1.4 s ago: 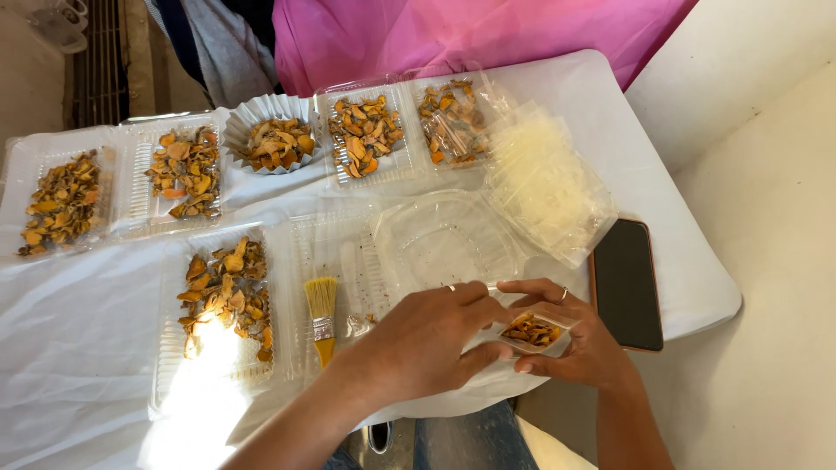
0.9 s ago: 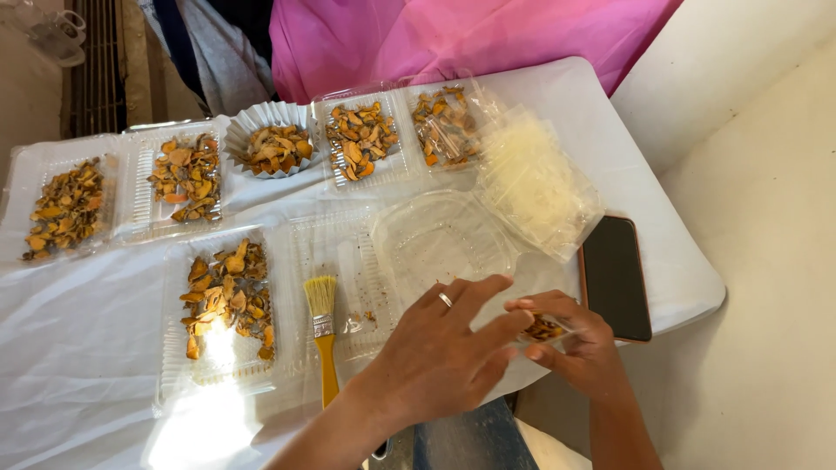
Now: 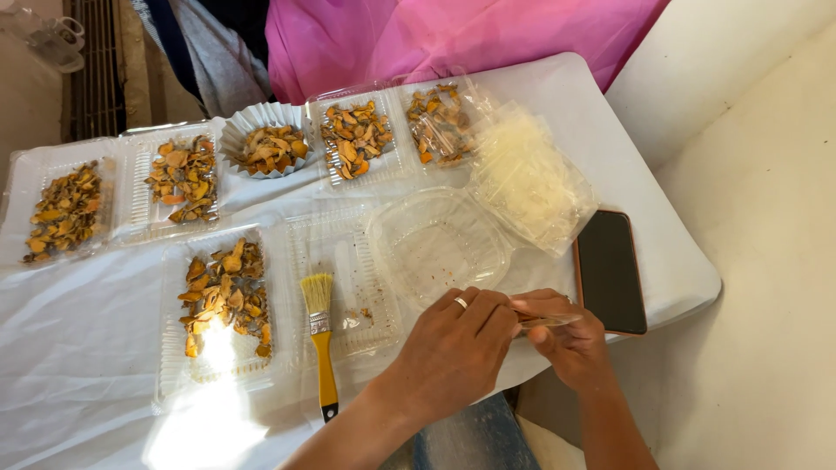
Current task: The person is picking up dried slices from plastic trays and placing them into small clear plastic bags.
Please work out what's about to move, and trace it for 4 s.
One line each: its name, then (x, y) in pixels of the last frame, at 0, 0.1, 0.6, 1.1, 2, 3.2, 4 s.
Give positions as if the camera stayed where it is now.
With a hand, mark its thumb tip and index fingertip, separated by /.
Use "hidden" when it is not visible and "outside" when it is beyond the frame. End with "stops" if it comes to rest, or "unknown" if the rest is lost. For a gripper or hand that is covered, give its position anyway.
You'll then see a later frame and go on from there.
small clear plastic bag of dried slices: (538, 322) (536, 320) (529, 326) (522, 327) (517, 342) (495, 366) (466, 383)
left hand: (507, 317)/(506, 326) (504, 313)/(506, 321) (495, 319)/(507, 320) (500, 327)/(499, 318) (508, 339)/(504, 331) (476, 361)/(476, 361) (430, 350)/(423, 354)
right hand: (536, 334)/(521, 306) (534, 326)/(519, 312) (524, 333)/(514, 317) (530, 327)/(511, 319) (528, 332)/(520, 335) (505, 344)/(497, 338) (462, 385)/(464, 372)

